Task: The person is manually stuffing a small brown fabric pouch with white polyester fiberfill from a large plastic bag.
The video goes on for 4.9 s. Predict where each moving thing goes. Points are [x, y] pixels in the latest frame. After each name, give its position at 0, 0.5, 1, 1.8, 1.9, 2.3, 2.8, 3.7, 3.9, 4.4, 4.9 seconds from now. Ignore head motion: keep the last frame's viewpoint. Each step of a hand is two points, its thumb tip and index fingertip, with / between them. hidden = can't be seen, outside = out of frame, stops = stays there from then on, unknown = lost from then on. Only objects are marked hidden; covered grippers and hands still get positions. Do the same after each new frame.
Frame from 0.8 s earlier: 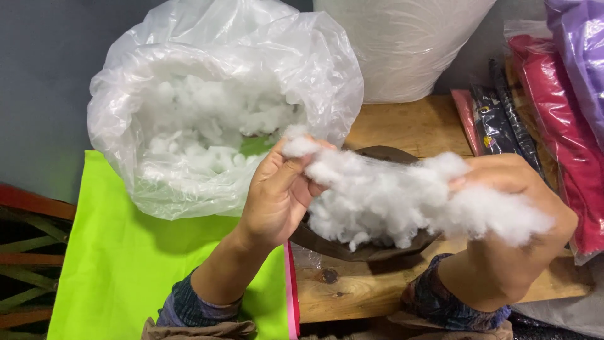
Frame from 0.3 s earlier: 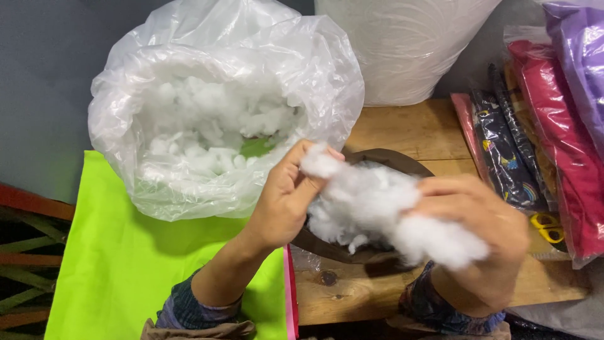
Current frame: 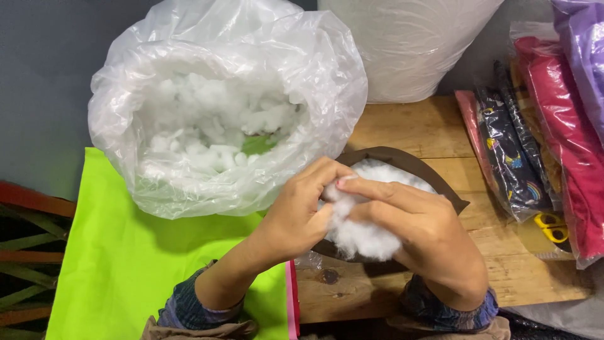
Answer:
clump of white polyester fiberfill: [361, 222] [381, 196] [418, 178] [381, 215] [391, 206] [426, 196] [393, 203] [364, 199] [368, 200] [376, 192] [358, 199]
left hand: [329, 205]/[350, 186] [341, 189]/[345, 172] [330, 183]/[330, 177] [348, 197]/[339, 172] [347, 199]/[340, 167] [328, 175]/[323, 172] [342, 182]/[341, 176] [353, 216]/[369, 203] [350, 209]/[357, 201] [363, 197]/[368, 197] [330, 200]/[332, 206]
right hand: [361, 222]/[354, 215] [388, 213]/[381, 181] [433, 199]/[423, 170] [368, 219]/[368, 208] [385, 215]/[382, 201] [443, 213]/[440, 190] [405, 227]/[392, 197] [360, 200]/[351, 157] [373, 206]/[354, 162] [399, 199]/[376, 185] [360, 206]/[356, 180]

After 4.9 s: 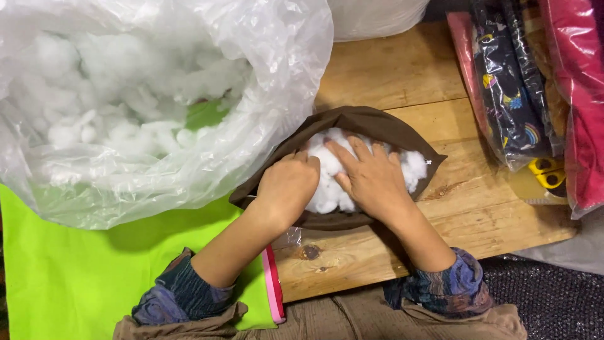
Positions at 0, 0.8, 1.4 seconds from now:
clump of white polyester fiberfill: [335, 165] [363, 171] [333, 159]
left hand: [303, 170]/[306, 177] [356, 164]/[348, 123] [332, 162]/[326, 133]
right hand: [337, 174]/[331, 143] [369, 175]/[363, 139] [337, 151]/[332, 124]

